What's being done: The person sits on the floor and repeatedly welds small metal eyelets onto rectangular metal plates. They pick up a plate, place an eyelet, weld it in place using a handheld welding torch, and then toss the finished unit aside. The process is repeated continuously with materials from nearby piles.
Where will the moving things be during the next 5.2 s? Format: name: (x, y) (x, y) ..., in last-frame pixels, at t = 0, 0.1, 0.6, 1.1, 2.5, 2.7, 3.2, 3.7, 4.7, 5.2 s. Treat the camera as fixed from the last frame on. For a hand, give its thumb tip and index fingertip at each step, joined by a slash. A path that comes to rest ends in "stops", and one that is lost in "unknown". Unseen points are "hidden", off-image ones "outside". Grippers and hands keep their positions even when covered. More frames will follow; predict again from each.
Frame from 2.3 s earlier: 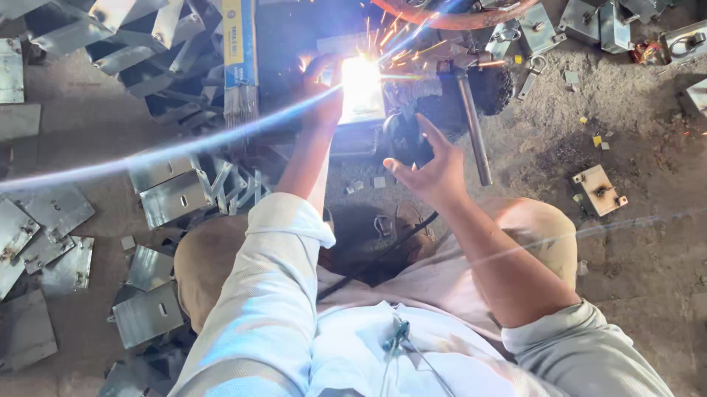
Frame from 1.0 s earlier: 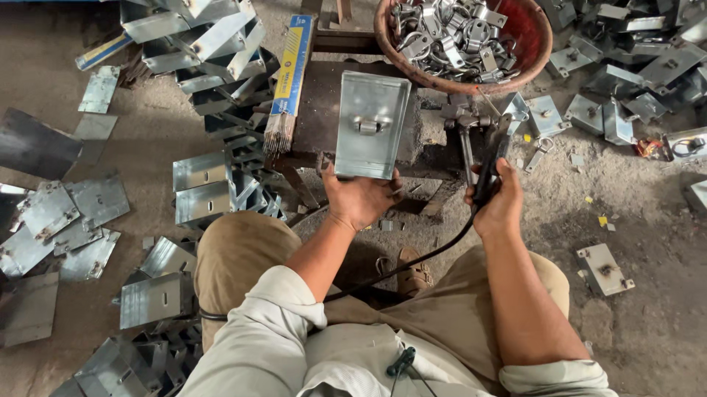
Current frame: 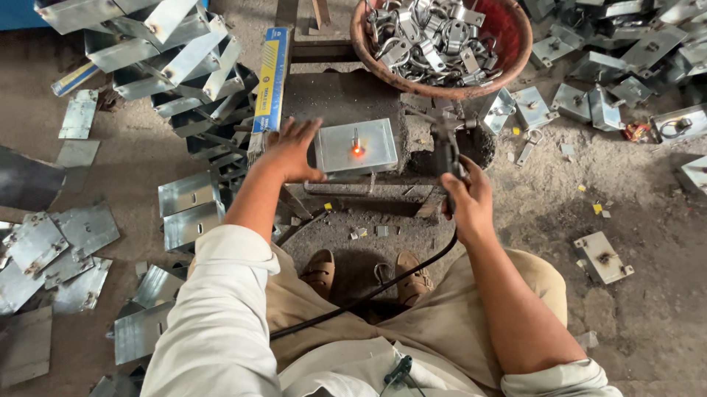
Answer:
black welding electrode holder: (446, 160) (432, 169) (412, 176) (407, 168) (406, 162) (426, 146) (353, 202) (324, 198) (329, 191) (326, 188)
rectangular metal plate with eyelet: (356, 148) (355, 148) (354, 145) (351, 138) (352, 130) (345, 133) (363, 147) stops
left hand: (322, 183)/(318, 122) (322, 182)/(315, 123) (318, 180)/(314, 125) (317, 174)/(313, 123) (322, 166)/(314, 113) (321, 157)/(304, 105) (271, 131)/(267, 129) (268, 140)/(262, 138) (256, 138)/(247, 132) (257, 136)/(248, 131)
right hand: (445, 177)/(455, 157) (428, 185)/(444, 163) (402, 191)/(419, 169) (405, 185)/(414, 167) (404, 173)/(419, 150) (432, 165)/(436, 136) (371, 236)/(365, 206) (341, 222)/(338, 195) (348, 211)/(343, 187) (347, 208)/(343, 184)

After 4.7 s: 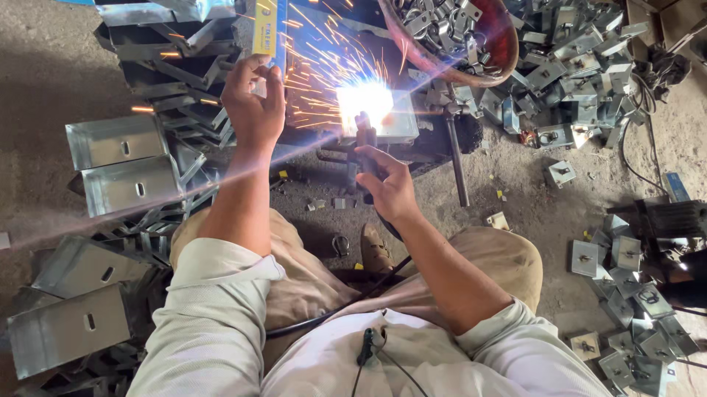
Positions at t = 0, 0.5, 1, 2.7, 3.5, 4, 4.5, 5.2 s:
black welding electrode holder: (366, 154) (367, 150) (369, 157) (485, 300) (516, 288) stops
rectangular metal plate with eyelet: (379, 116) (379, 116) (379, 116) (649, 247) hidden hidden hidden hidden
slotted rectangular metal plate: (133, 186) (133, 186) (133, 186) (133, 186) (133, 186) (133, 186) (76, 162) (381, 140)
left hand: (274, 69)/(268, 57) (272, 67)/(265, 56) (272, 68)/(264, 58) (644, 222)/(691, 176) (270, 162)/(263, 144) (143, 176)/(121, 169) (121, 197)/(97, 183) (327, 150)/(340, 150)
right hand: (360, 179)/(358, 152) (362, 175)/(360, 149) (364, 171)/(365, 144) (501, 300)/(491, 312) (526, 238)/(519, 250) (404, 179)/(406, 187) (389, 194)/(390, 194) (416, 175)/(412, 178)

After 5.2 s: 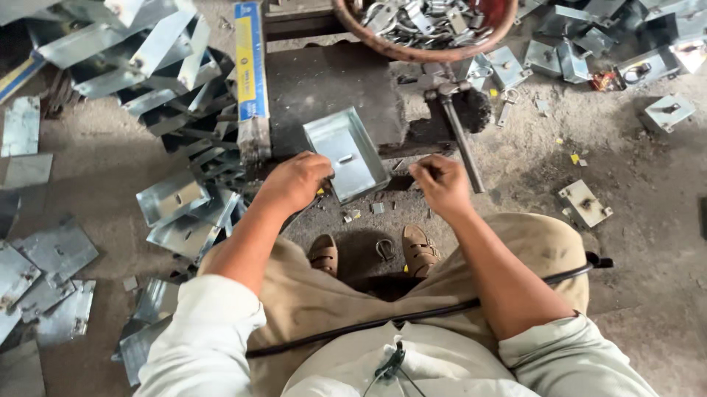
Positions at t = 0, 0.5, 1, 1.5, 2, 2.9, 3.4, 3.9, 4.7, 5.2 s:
slotted rectangular metal plate: (346, 154) (365, 154) (382, 163) (382, 163) (382, 163) (358, 163) (363, 164) (362, 162) (366, 155) (363, 155)
metal eyelet with ring: hidden hidden hidden (385, 40) (394, 92) (357, 144) stops
ball-peen hammer: (456, 130) (456, 130) (456, 130) (456, 130) (456, 130) (457, 127) (658, 224) (543, 74) (474, 171) (423, 164)
left hand: (314, 175)/(327, 171) (366, 134)/(368, 116) (392, 62)/(389, 56) (409, 71)/(395, 66) (378, 70)/(380, 73) (354, 115)/(346, 118) (360, 116)/(357, 119) (361, 115)/(360, 114) (353, 121)/(347, 110) (347, 122)/(344, 114)
right hand: (416, 168)/(415, 172) (389, 174)/(394, 157) (399, 176)/(402, 160) (403, 169)/(405, 157) (412, 165)/(413, 155) (459, 159)/(467, 141) (512, 193)/(522, 171) (534, 187)/(534, 161) (463, 208)/(461, 197) (441, 196)/(447, 198)

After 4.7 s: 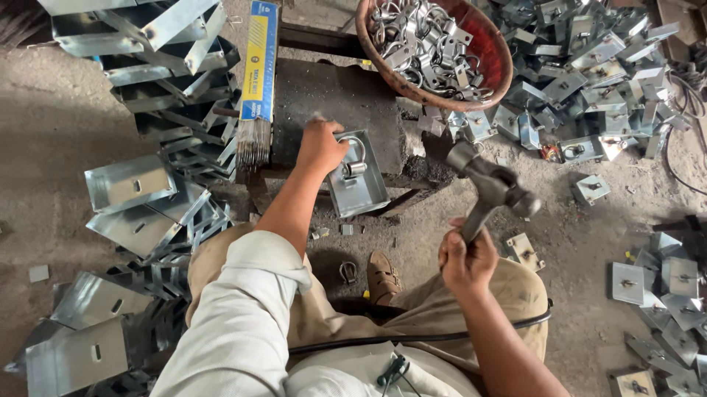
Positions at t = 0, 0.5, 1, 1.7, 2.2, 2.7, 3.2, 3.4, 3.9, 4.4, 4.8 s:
black welding electrode holder: (537, 294) (537, 294) (537, 294) (537, 294) (537, 294) (537, 294) (539, 276) (540, 268) (541, 248) (462, 170) (398, 171)
slotted rectangular metal plate: (356, 174) (353, 174) (351, 171) (364, 142) (355, 112) (341, 132) (339, 130) (340, 135) (336, 132) (331, 134) (328, 132)
metal eyelet with ring: (352, 158) (350, 159) (348, 158) (376, 150) (368, 98) (338, 130) (340, 123) (341, 128) (335, 123) (328, 127) (325, 127)
ball-peen hammer: (487, 198) (434, 188) (408, 191) (497, 144) (441, 165) (450, 161) (461, 170) stops
left hand: (347, 141)/(343, 130) (341, 140)/(339, 133) (342, 138)/(340, 133) (347, 129)/(350, 130) (346, 117)/(338, 123) (334, 144)/(328, 131) (338, 124)/(336, 119) (340, 126)/(337, 120) (322, 117)/(321, 109) (322, 121)/(319, 117) (320, 123)/(315, 118)
right hand: (449, 234)/(447, 225) (425, 222)/(429, 225) (407, 222)/(412, 225) (464, 204)/(461, 190) (433, 209)/(437, 196) (437, 204)/(444, 185) (488, 221)/(503, 201) (533, 259)/(551, 252) (535, 256)/(545, 239) (471, 173)/(454, 158) (372, 192)/(392, 164)

